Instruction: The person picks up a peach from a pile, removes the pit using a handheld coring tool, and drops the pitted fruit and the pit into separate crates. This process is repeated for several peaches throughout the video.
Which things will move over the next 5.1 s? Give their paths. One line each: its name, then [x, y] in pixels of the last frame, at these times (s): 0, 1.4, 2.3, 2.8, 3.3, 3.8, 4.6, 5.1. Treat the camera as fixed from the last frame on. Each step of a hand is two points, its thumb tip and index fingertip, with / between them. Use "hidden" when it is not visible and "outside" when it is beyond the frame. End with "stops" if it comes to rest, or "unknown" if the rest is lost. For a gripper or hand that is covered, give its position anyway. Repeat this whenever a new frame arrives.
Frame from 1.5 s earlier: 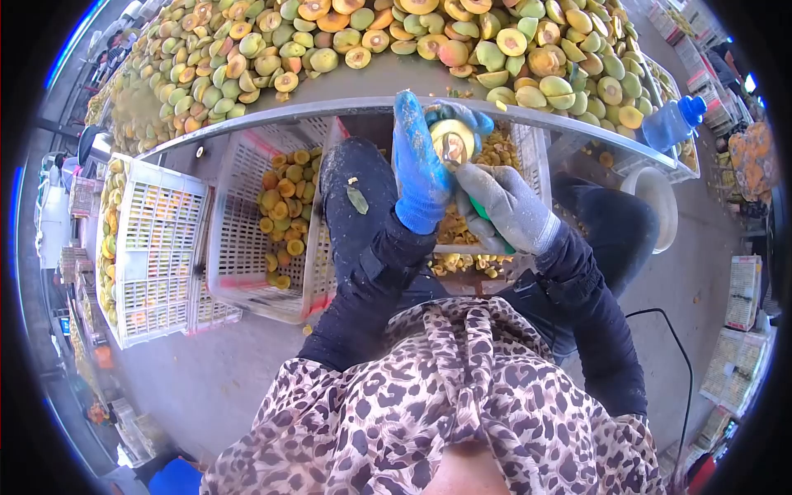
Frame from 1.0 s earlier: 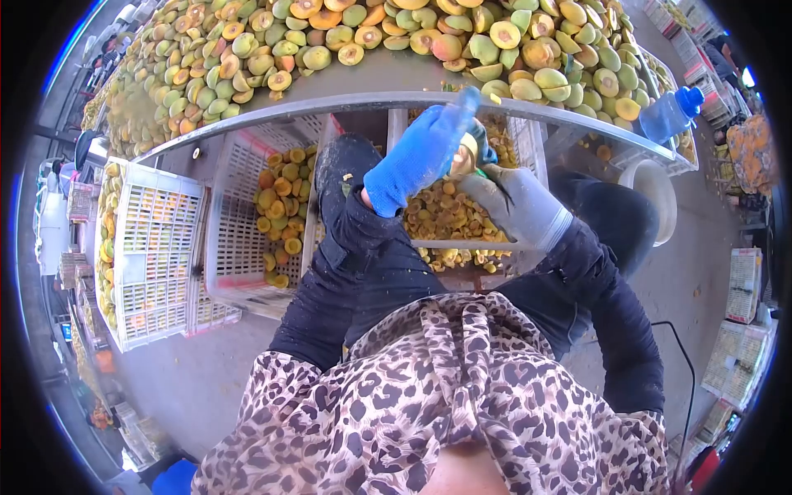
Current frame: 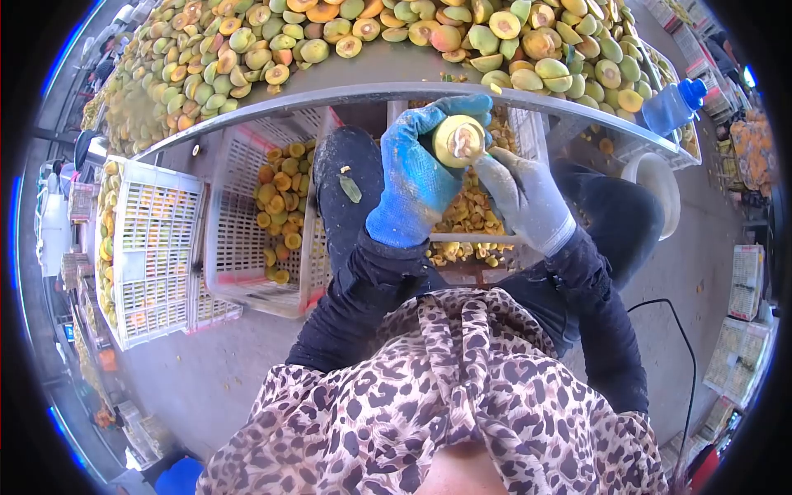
green-handled coring tool: [483, 158] [505, 158] [499, 173] [484, 167] [468, 116] [493, 136] [474, 193] [475, 185]
pale green peach half: [459, 141] [426, 125] hidden hidden hidden hidden hidden hidden
orange blushed peach half: [447, 38] [447, 38] [447, 38] [459, 55] [451, 86] [446, 116] [451, 176] [452, 169]
left hand: [432, 101]/[471, 99] [395, 106]/[430, 97] [354, 85]/[344, 63] [459, 45]/[455, 42] [421, 62]/[447, 62] [416, 89]/[460, 91] [452, 133]/[468, 128] [442, 112]/[475, 142]
right hand: [479, 164]/[480, 171] [492, 159]/[508, 163] [497, 176]/[510, 176] [482, 173]/[491, 171] [457, 121]/[469, 129] [479, 144]/[497, 149] [466, 201]/[490, 192] [466, 191]/[482, 191]

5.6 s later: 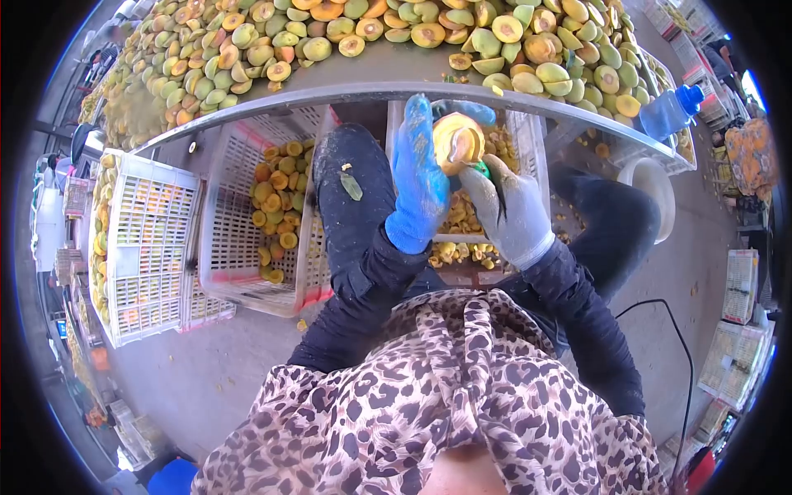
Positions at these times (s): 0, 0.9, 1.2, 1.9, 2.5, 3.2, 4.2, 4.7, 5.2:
green-handled coring tool: [479, 168] [467, 183] [493, 213] [467, 195] [493, 183] [521, 171] [502, 185] [495, 178] [496, 122]
orange blushed peach half: [457, 142] [461, 153] [475, 157] [454, 151] [390, 120] hidden hidden hidden hidden
yellow-green peach half: hidden hidden hidden hidden hidden hidden [422, 49] [416, 48] [457, 99]
left hand: [463, 130]/[463, 105] [419, 96]/[471, 122] [436, 94]/[485, 131] [433, 116]/[468, 123] [353, 97]/[376, 91] [328, 112]/[324, 114] [430, 44]/[423, 39] [437, 61]/[416, 41] [428, 94]/[439, 70]
right hand: [464, 177]/[473, 174] [467, 178]/[478, 224] [475, 183]/[488, 233] [469, 197]/[477, 222] [481, 186]/[495, 183] [512, 170]/[526, 174] [496, 189]/[508, 191] [486, 182]/[496, 180] [493, 128]/[488, 136]

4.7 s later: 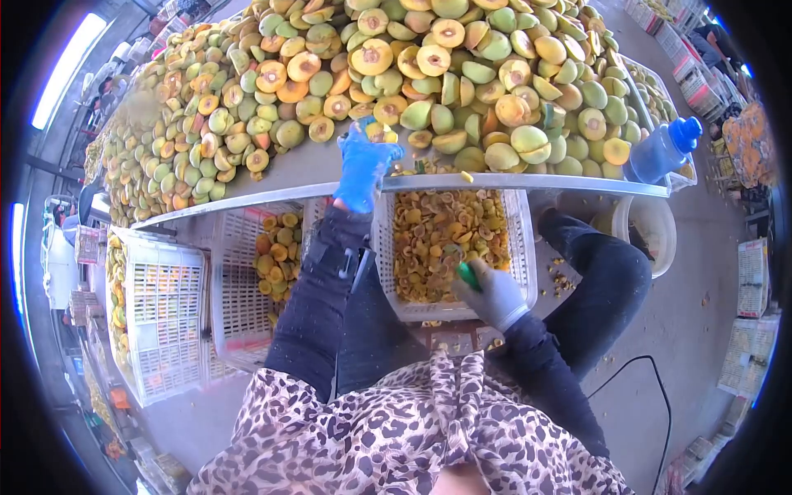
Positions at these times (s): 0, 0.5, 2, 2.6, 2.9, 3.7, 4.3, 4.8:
green-handled coring tool: [467, 272] [454, 235] [437, 348] [462, 311] [438, 270] [458, 276] [423, 265] [435, 293]
yellow-green peach half: [380, 135] [406, 231] [415, 302] [388, 268] [409, 275] hidden hidden hidden
golden yellow peach half: hidden hidden hidden hidden hidden hidden [414, 228] [413, 279]
left hand: [402, 148]/[380, 124] [373, 238]/[389, 193] [417, 299]/[392, 237] [352, 237]/[386, 237] [391, 268]/[395, 246] [449, 145]/[453, 127] [381, 216]/[419, 194] [374, 249]/[408, 223]
right hand: [457, 279]/[468, 273] [450, 247]/[450, 247] [423, 336]/[444, 361] [453, 291]/[457, 321] [433, 276]/[457, 277] [456, 282]/[471, 282] [417, 276]/[426, 262] [431, 306]/[433, 303]

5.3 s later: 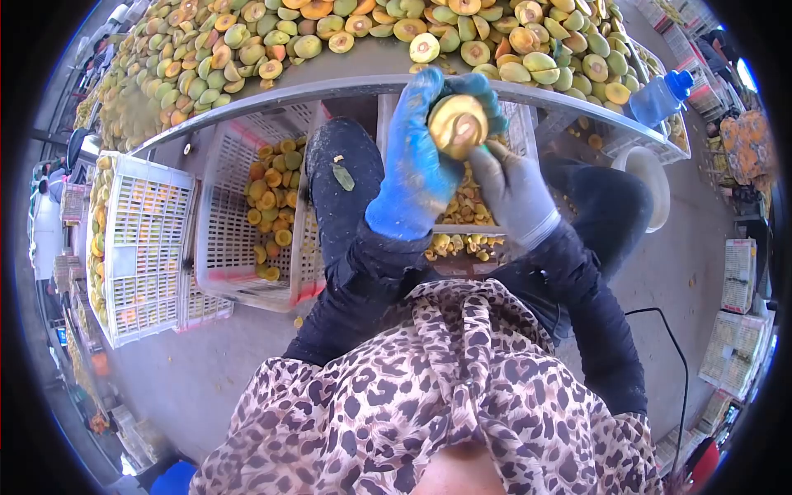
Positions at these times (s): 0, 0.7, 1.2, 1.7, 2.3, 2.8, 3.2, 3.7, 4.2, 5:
green-handled coring tool: [480, 148] [472, 167] [468, 203] [472, 201] [487, 143] [462, 144] [507, 145] [472, 192] [469, 83] [477, 178]
golden yellow peach half: [458, 126] [454, 145] [445, 153] [451, 150] [414, 119] [431, 158] [376, 170] hidden hidden hidden
pale yellow peach half: [424, 48] [424, 48] [424, 48] [424, 48] [424, 48] [424, 48] [424, 48] [412, 27] [446, 61] [455, 128]
left hand: [432, 82]/[472, 80] [467, 124]/[465, 95] [443, 125]/[441, 94] [437, 95]/[477, 127] [382, 102]/[419, 95] [444, 148]/[450, 137] [365, 142]/[378, 146] [439, 51]/[426, 26] [443, 44]/[454, 37] [436, 78]/[465, 102]
right hand: [471, 153]/[472, 166] [461, 175]/[479, 179] [463, 170]/[468, 224] [466, 168]/[471, 225] [478, 150]/[487, 156] [458, 155]/[480, 144] [500, 148]/[517, 149] [467, 195]/[483, 196] [472, 91]/[468, 104] [473, 148]/[478, 203]

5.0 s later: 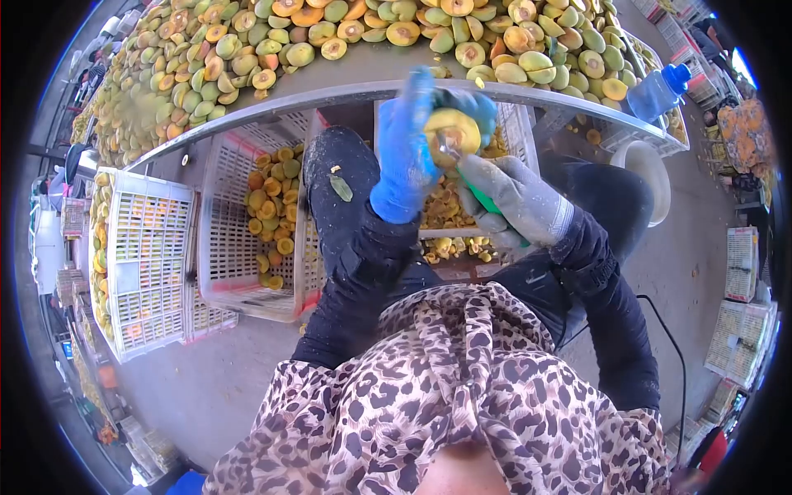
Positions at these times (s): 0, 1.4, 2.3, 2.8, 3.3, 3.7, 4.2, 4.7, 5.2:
green-handled coring tool: [475, 188] [481, 173] [517, 133] [475, 197] [502, 124] [473, 126] [419, 189] [430, 199] [487, 182]
pale yellow peach half: [452, 136] [396, 113] [358, 179] hidden hidden hidden hidden hidden hidden
small green peach half: [442, 41] [442, 41] [442, 41] [440, 46] [438, 52] [457, 99] [408, 163] [420, 161] [431, 145]
left hand: [431, 87]/[462, 109] [360, 103]/[401, 86] [328, 151]/[365, 159] [476, 59]/[490, 44] [447, 46]/[448, 41] [417, 58]/[471, 72] [372, 113]/[425, 136] [385, 110]/[443, 142] [412, 117]/[442, 118]
right hand: [471, 158]/[478, 213] [472, 187]/[484, 194] [508, 138]/[525, 140] [471, 201]/[486, 202] [500, 129]/[498, 130] [471, 127]/[462, 134] [423, 188]/[418, 219] [429, 188]/[435, 236] [486, 157]/[482, 193]

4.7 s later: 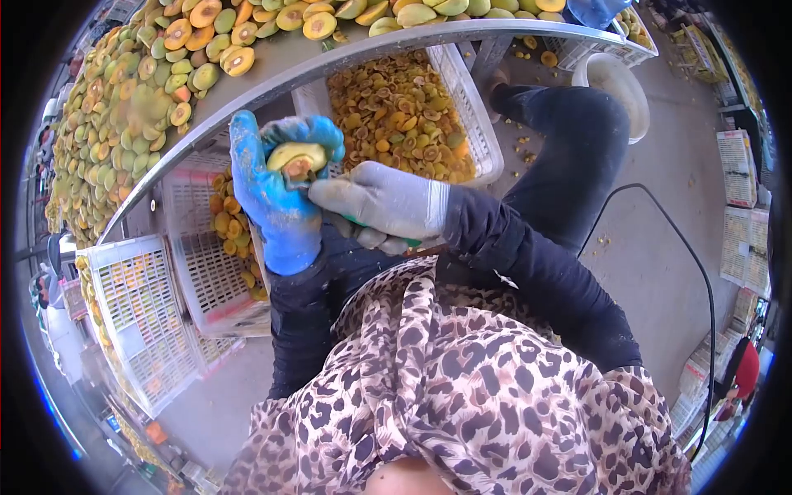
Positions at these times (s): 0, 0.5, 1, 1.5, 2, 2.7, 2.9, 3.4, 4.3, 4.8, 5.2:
green-handled coring tool: [324, 198] [393, 152] [374, 123] [341, 173] [437, 143] [421, 95] [338, 92] [333, 152] [369, 97] [433, 85] [395, 148]
small green peach half: [297, 162] [327, 128] [337, 145] [307, 156] hidden hidden hidden hidden hidden hidden hidden
orange-yellow peach half: [238, 59] [238, 59] [238, 59] [238, 59] [238, 59] [264, 46] [281, 69] [300, 121] [317, 115] [247, 184] hidden
left hand: [235, 129]/[311, 133] [301, 106]/[335, 94] [308, 123]/[330, 118] [272, 125]/[321, 109] [177, 166]/[176, 165] [266, 35]/[265, 28] [294, 49]/[293, 38] [237, 85]/[310, 77] [313, 106]/[307, 93] [236, 166]/[231, 154] [321, 19]/[292, 15]
right hand: [314, 189]/[347, 234] [380, 125]/[394, 165] [387, 126]/[401, 120] [335, 184]/[347, 202] [425, 148]/[448, 150] [414, 101]/[419, 111] [334, 100]/[346, 117] [328, 149]/[354, 177] [367, 108]/[396, 101] [420, 89]/[443, 86] [391, 155]/[407, 147]

